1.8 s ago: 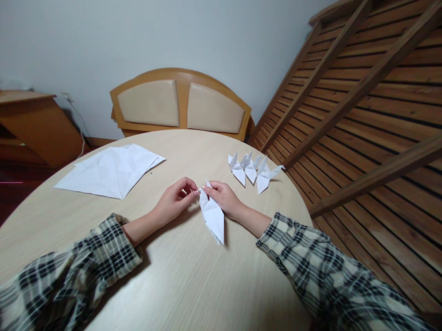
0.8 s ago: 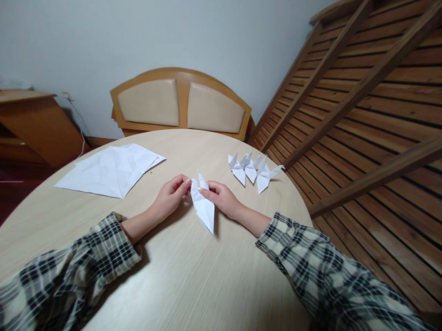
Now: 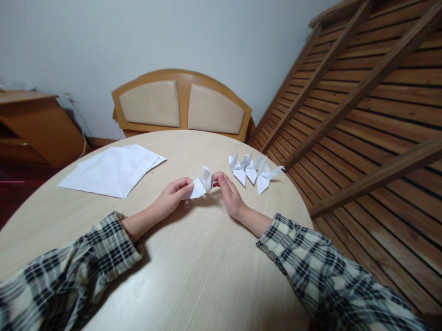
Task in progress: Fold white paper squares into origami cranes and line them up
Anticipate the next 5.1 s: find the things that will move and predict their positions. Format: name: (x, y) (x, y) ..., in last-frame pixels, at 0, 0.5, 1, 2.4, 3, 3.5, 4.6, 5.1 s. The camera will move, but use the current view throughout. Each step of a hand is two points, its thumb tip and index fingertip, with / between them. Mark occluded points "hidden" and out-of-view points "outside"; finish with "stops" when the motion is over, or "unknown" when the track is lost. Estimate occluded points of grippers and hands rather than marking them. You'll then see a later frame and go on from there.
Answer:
white origami crane: (202, 185) (197, 185) (197, 192) (204, 191) (202, 182) (205, 179) (228, 165) (225, 167)
left hand: (196, 186)/(194, 191) (192, 185)/(192, 192) (196, 186)/(195, 195) (193, 186)/(188, 193) (187, 175)/(184, 182) (185, 173)/(181, 181) (179, 169)/(178, 181) (180, 171)/(180, 182)
right hand: (219, 174)/(209, 183) (203, 182)/(205, 192) (201, 191)/(206, 197) (210, 191)/(217, 195) (218, 178)/(222, 186) (223, 171)/(226, 176) (229, 174)/(232, 171) (225, 176)/(223, 173)

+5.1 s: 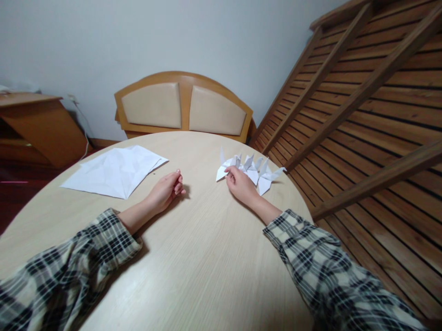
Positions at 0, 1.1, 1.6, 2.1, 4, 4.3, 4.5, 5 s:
white paper square: (120, 171) (123, 167) (124, 164) (155, 143) (186, 198) (184, 197) (186, 197) (193, 192)
left hand: (182, 171)/(182, 182) (145, 177)/(144, 181) (134, 168)/(135, 175) (150, 170)/(156, 154) unknown
right hand: (226, 177)/(224, 174) (219, 185)/(213, 183) (218, 187)/(212, 186) (219, 184)/(214, 184) (219, 197)/(207, 195) (217, 200)/(210, 198) (218, 202)/(210, 203) (221, 203)/(213, 206)

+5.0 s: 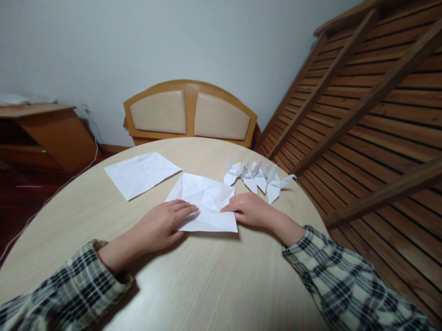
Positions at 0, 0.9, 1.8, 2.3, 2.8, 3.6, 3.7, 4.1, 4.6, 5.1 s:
white paper square: (201, 203) (201, 196) (201, 193) (197, 198) (197, 198) (198, 199) (199, 200) (197, 206) stops
left hand: (182, 226)/(200, 213) (174, 204)/(176, 205) (179, 203)/(190, 188) (189, 215)/(196, 202) (188, 215)/(195, 204) (187, 214)/(196, 208) (187, 214)/(196, 209) (190, 217)/(195, 211) (193, 219)/(198, 202) (193, 216)/(194, 198)
right hand: (229, 213)/(220, 216) (227, 205)/(231, 212) (228, 198)/(231, 171) (226, 198)/(220, 199) (234, 205)/(217, 202) (228, 206)/(219, 201) (228, 206)/(218, 204) (229, 217)/(211, 212) (214, 228)/(202, 215) (215, 226)/(205, 218)

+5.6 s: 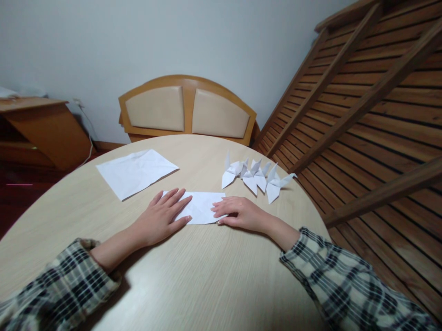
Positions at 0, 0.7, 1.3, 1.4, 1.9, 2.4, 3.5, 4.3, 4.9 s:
left hand: (190, 218)/(191, 198) (184, 219)/(193, 208) stops
right hand: (217, 224)/(212, 220) (222, 209)/(215, 206) (221, 203)/(219, 189) (220, 203)/(223, 195) (220, 205)/(217, 202) (221, 205)/(214, 200) (220, 208)/(211, 206) (215, 229)/(204, 212) (214, 230)/(203, 211)

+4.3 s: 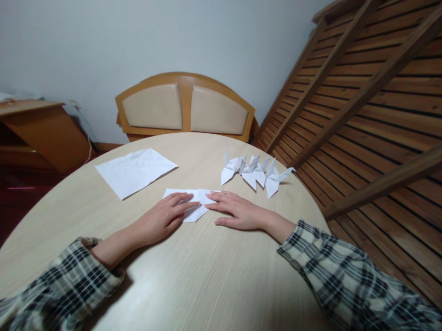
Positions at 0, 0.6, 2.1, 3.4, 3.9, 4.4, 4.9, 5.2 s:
white paper square: (196, 202) (196, 202) (192, 191) (203, 211) (199, 205) (197, 204) (198, 205) (201, 207)
left hand: (182, 214)/(198, 204) (190, 221)/(200, 210) (170, 187)/(175, 191) (185, 211)/(193, 204) (188, 213)/(191, 200) (190, 217)/(192, 203) (191, 222)/(197, 209) (192, 223)/(200, 210)
right hand: (215, 224)/(204, 208) (214, 226)/(203, 207) (222, 197)/(227, 166) (223, 208)/(210, 207) (222, 212)/(211, 210) (219, 209)/(215, 208) (220, 200)/(221, 204) (221, 199)/(221, 199)

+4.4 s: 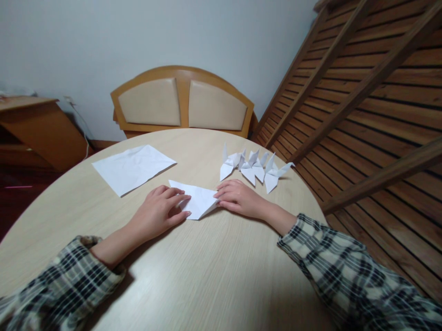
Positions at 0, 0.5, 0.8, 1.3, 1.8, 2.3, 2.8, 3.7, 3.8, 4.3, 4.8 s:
white paper square: (196, 200) (197, 200) (200, 202) (203, 202) (203, 201) (203, 201) (203, 200) (205, 199) (206, 199) (206, 195) (207, 180)
left hand: (189, 212)/(191, 199) (190, 217)/(196, 204) (191, 218)/(199, 205) (189, 220)/(207, 216) (192, 222)/(207, 217) (194, 225)/(207, 217) (194, 227)/(210, 221) (193, 228)/(210, 222) (193, 228)/(210, 221) (193, 227)/(209, 220) (191, 216)/(205, 197)
right hand: (218, 204)/(214, 203) (219, 195)/(220, 200) (220, 194)/(220, 195) (222, 194)/(220, 197) (217, 204)/(217, 198) (217, 204)/(218, 195) (224, 195)/(214, 188) (218, 199)/(220, 196) (218, 199)/(221, 197) (219, 195)/(220, 195) (223, 185)/(225, 182)

